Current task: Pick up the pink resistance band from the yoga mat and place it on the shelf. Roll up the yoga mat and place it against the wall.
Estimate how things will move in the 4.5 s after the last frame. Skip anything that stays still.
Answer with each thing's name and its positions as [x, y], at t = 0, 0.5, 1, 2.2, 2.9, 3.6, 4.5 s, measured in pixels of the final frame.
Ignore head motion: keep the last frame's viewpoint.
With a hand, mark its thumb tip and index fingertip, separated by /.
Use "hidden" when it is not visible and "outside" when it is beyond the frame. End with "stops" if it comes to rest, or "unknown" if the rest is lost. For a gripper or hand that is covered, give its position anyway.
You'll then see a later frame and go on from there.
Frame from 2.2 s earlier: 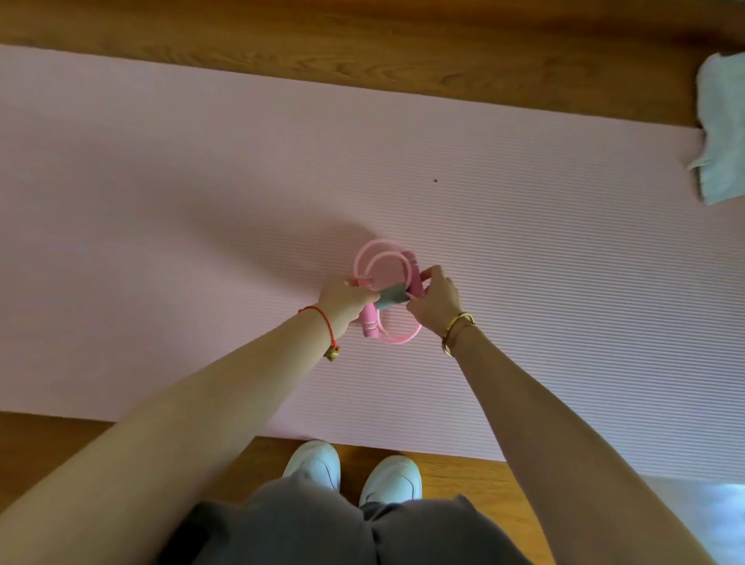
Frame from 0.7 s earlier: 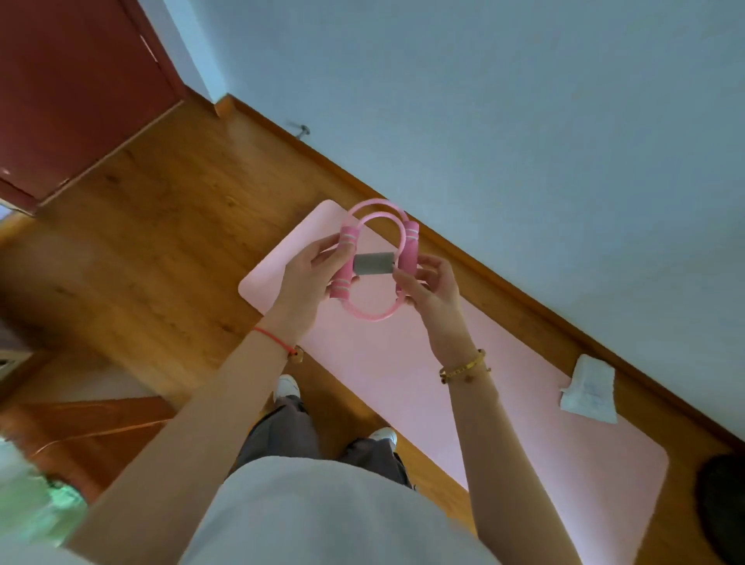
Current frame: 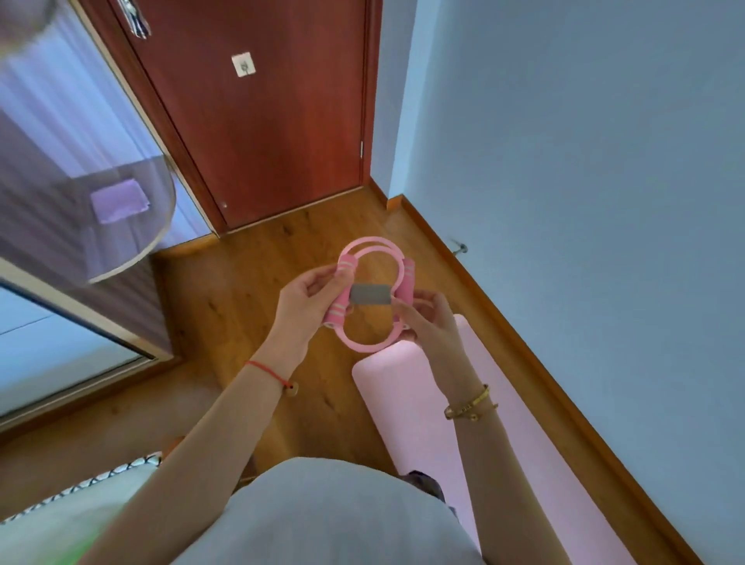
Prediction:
pink resistance band: [370, 294] [234, 172] [121, 65] outside outside outside hidden
left hand: [347, 271]/[342, 265] [204, 154]/[209, 168] [79, 52]/[86, 68] outside outside outside [274, 24]/[292, 18]
right hand: [392, 300]/[404, 295] [253, 168]/[263, 168] [136, 56]/[151, 64] outside outside outside [354, 76]/[358, 78]

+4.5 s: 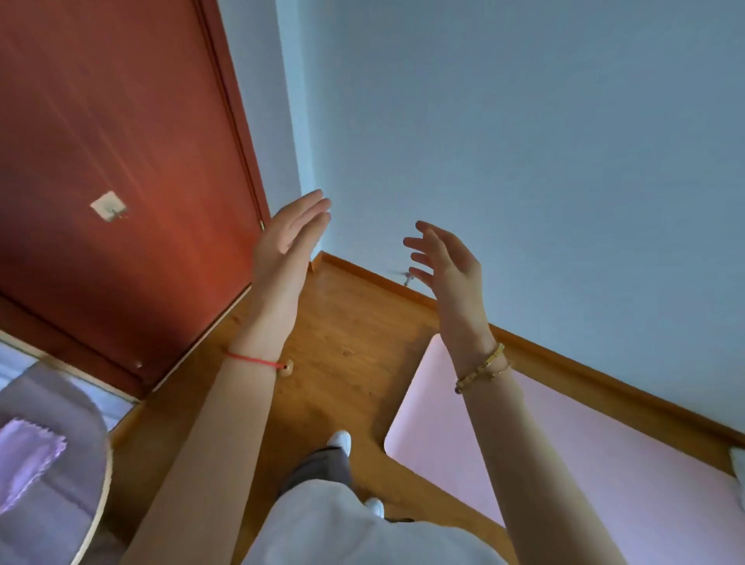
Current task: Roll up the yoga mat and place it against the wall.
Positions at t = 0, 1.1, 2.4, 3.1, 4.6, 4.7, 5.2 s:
pink yoga mat: [594, 483] [594, 483] [594, 483] [594, 483] [452, 429] [448, 428] [441, 418]
left hand: [326, 215]/[323, 193] [656, 247]/[652, 241] [538, 342]/[530, 333] [443, 385]/[441, 378] [423, 409]/[421, 404] [420, 408]/[419, 401] [439, 420]/[432, 409]
right hand: [430, 231]/[418, 225] [704, 321]/[693, 313] [573, 351]/[565, 347] [474, 387]/[471, 383] [438, 400]/[439, 388] [435, 394]/[435, 386] [447, 414]/[446, 410]

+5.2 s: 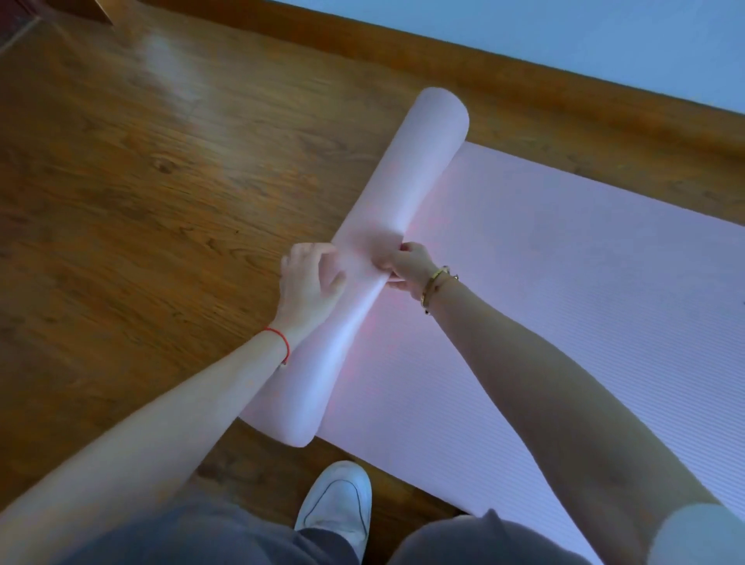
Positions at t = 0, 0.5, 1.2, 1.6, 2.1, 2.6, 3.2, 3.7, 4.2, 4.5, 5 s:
pink yoga mat: [363, 274] [362, 273] [357, 270] [392, 296] [345, 257] [380, 274] [420, 289] [353, 278] [423, 301] [430, 302] [373, 280]
left hand: [348, 274]/[334, 252] [350, 291]/[329, 279] [352, 274]/[348, 261] [365, 276]/[330, 265] [326, 259]/[302, 235] [392, 268]/[373, 252] [393, 279]/[366, 270] [360, 266]/[309, 239] [368, 250]/[332, 247] [411, 290]/[381, 283] [360, 257]/[312, 232]
right hand: [378, 263]/[383, 256] [392, 268]/[393, 254] [389, 215]/[411, 227] [422, 280]/[449, 270] [376, 254]/[390, 223] [415, 214]/[435, 232] [458, 269]/[469, 252] [401, 238]/[379, 261] [428, 247]/[469, 241] [475, 276]/[485, 272] [377, 220]/[400, 229]

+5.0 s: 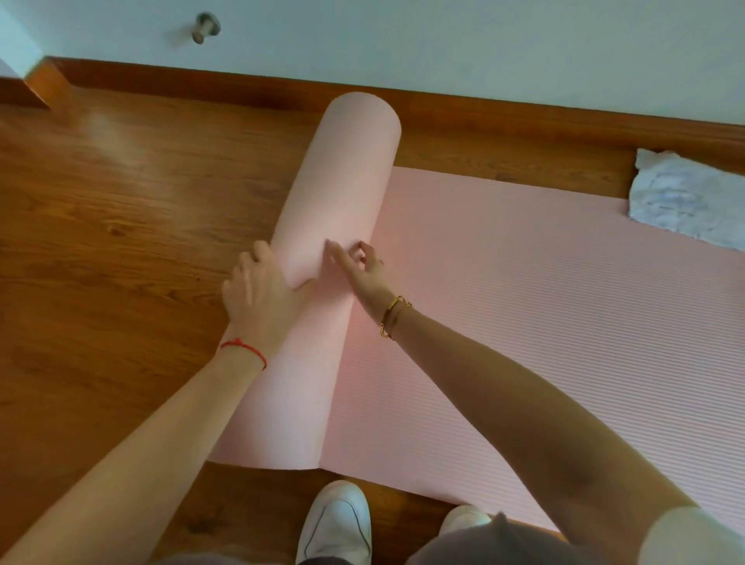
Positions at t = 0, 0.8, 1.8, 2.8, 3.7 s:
pink yoga mat: [314, 280] [379, 295] [342, 284] [338, 286] [401, 295]
left hand: [315, 277]/[266, 262] [364, 289]/[346, 295] [319, 249]/[283, 248] [310, 243]/[308, 257] [392, 263]/[364, 273]
right hand: [323, 241]/[349, 248] [425, 267]/[442, 260] [372, 251]/[415, 247] [377, 231]/[387, 243] [449, 267]/[463, 267]

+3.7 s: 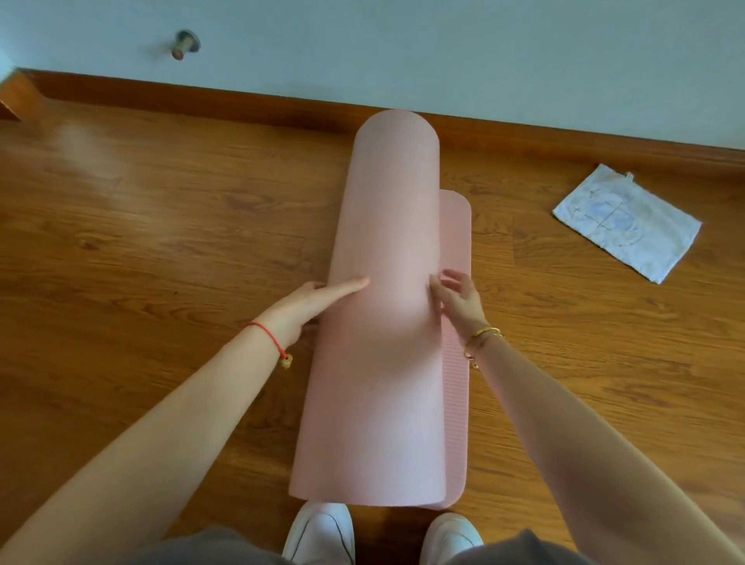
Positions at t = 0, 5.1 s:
pink yoga mat: [382, 305] outside
left hand: [371, 274]/[345, 284] outside
right hand: [428, 278]/[442, 277] outside

